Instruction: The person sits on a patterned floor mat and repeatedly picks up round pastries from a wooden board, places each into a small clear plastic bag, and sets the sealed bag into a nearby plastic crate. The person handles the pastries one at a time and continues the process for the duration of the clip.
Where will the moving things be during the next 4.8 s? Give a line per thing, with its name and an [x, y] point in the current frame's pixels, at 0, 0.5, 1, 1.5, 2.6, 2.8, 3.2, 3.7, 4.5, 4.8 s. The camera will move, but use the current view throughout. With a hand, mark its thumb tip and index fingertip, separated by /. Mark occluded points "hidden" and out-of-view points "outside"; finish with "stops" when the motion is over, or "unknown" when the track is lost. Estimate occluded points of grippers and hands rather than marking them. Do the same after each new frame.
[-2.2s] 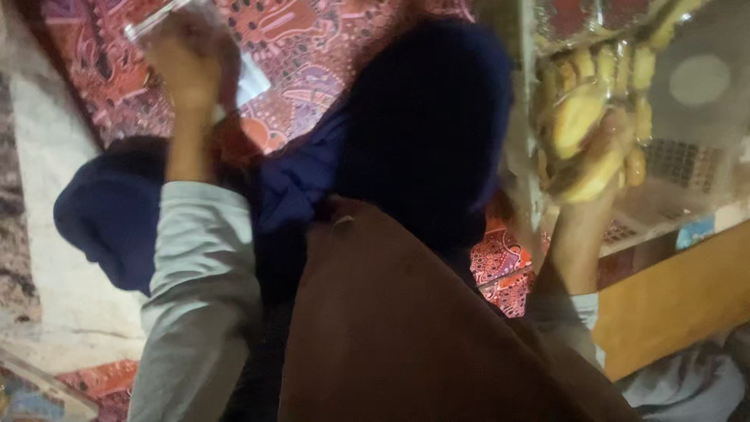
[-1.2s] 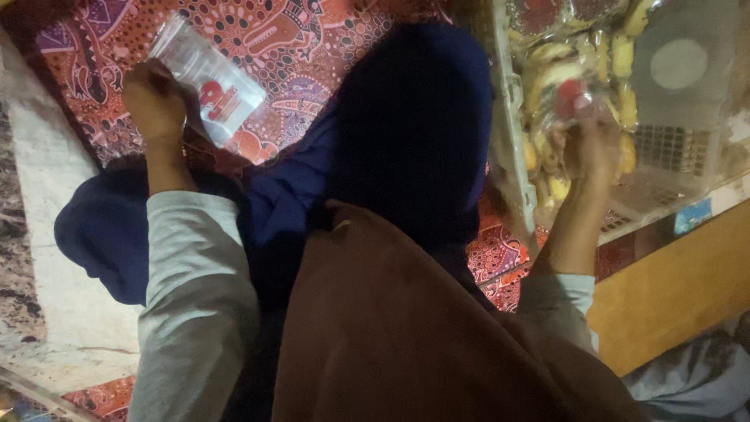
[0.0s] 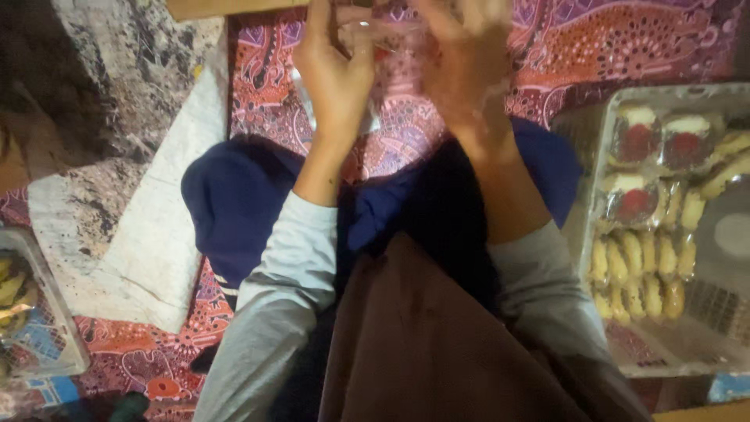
chocolate and cheese donut: hidden hidden outside outside [280, 87] [261, 190] [269, 231] [285, 211] [289, 188] [393, 94]
clear plastic bag with red logo: [381, 49] outside outside outside [281, 82] [263, 188] [266, 228] [285, 211] [287, 188] [391, 95]
left hand: [364, 27]/outside outside outside outside [332, 171]/[305, 129] [212, 200]/[220, 192] [222, 224]/[224, 211] [223, 244]/[222, 225] [247, 212]/[252, 223] [345, 107]/[341, 98]
right hand: [411, 50]/[418, 23] outside outside outside [298, 129]/[284, 69] [283, 176]/[277, 164] [220, 238]/[197, 234] [283, 219]/[271, 183] [319, 174]/[326, 177] [394, 87]/[394, 64]

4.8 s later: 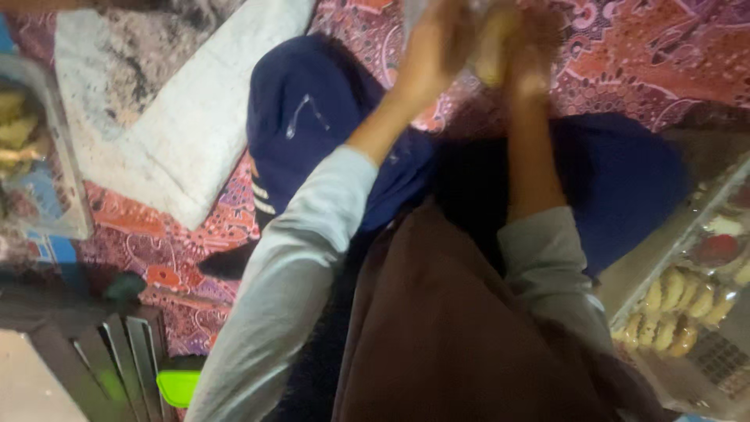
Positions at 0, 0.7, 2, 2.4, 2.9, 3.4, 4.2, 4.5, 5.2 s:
chocolate and cheese donut: [495, 45] hidden hidden [512, 80] stops
chocolate and cheese donut: outside outside outside outside outside outside [334, 165] [327, 168] [344, 145]
clear plastic bag with red logo: [492, 45] hidden hidden [512, 84] stops
clear plastic bag with red logo: hidden [463, 20] outside outside outside outside [350, 118] [346, 136] [351, 127]
left hand: [449, 40]/[449, 27] outside [597, 92]/[615, 73] outside outside outside [293, 132]/[309, 126] [292, 147]/[295, 132] [265, 136]/[287, 124]
right hand: [500, 37]/[515, 8] outside outside outside outside outside [323, 161]/[325, 153] [299, 150]/[271, 131] [361, 125]/[340, 111]

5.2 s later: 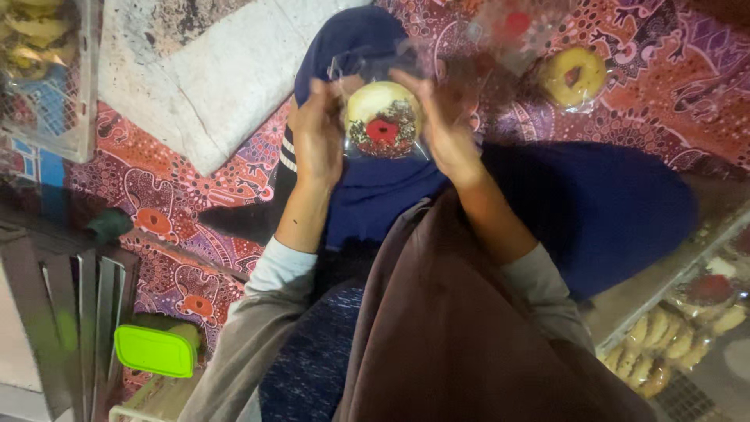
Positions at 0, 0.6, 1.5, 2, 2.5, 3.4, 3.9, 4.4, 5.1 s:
chocolate and cheese donut: [573, 76] [573, 76] [600, 83] [616, 86] [686, 197] outside outside outside outside
chocolate and cheese donut: [383, 118] [379, 97] [548, 80] [569, 77] [557, 103] [738, 327] stops
clear plastic bag with red logo: [573, 79] [573, 79] [600, 85] [616, 89] [685, 199] outside outside outside outside
clear plastic bag with red logo: [381, 111] [380, 98] [539, 81] [561, 78] [549, 105] [738, 327] stops
clear plastic bag with red logo: hidden hidden hidden hidden hidden [487, 70] [491, 74] [589, 119] [654, 95]
left hand: [321, 81]/[343, 75] [338, 125]/[341, 138] [525, 51]/[513, 57] [548, 43]/[537, 45] [578, 83]/[587, 66] [460, 117]/[470, 88] [479, 106]/[479, 97] [579, 105]/[579, 104] [645, 74]/[669, 72]
right hand: [418, 91]/[398, 75] [423, 101]/[426, 121] [547, 81]/[557, 81] [604, 83]/[609, 79] [654, 157]/[705, 118] [736, 335]/[717, 335] outside [742, 187]/outside [689, 93]/[690, 93]

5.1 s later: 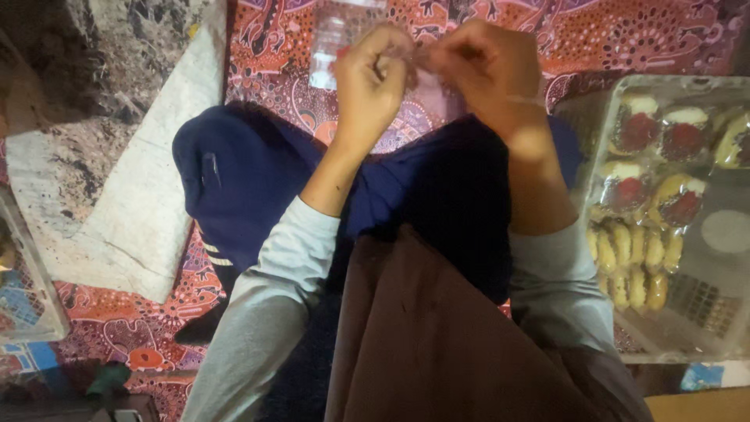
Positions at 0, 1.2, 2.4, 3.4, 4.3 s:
chocolate and cheese donut: hidden outside outside outside [232, 144]
clear plastic bag with red logo: [416, 73] outside outside outside [278, 109]
left hand: [401, 61]/[413, 51] [473, 15]/outside outside [426, 9]/outside [229, 110]/[218, 82]
right hand: [434, 59]/[437, 58] [534, 11]/[527, 12] outside [454, 3]/outside [401, 82]/[391, 51]

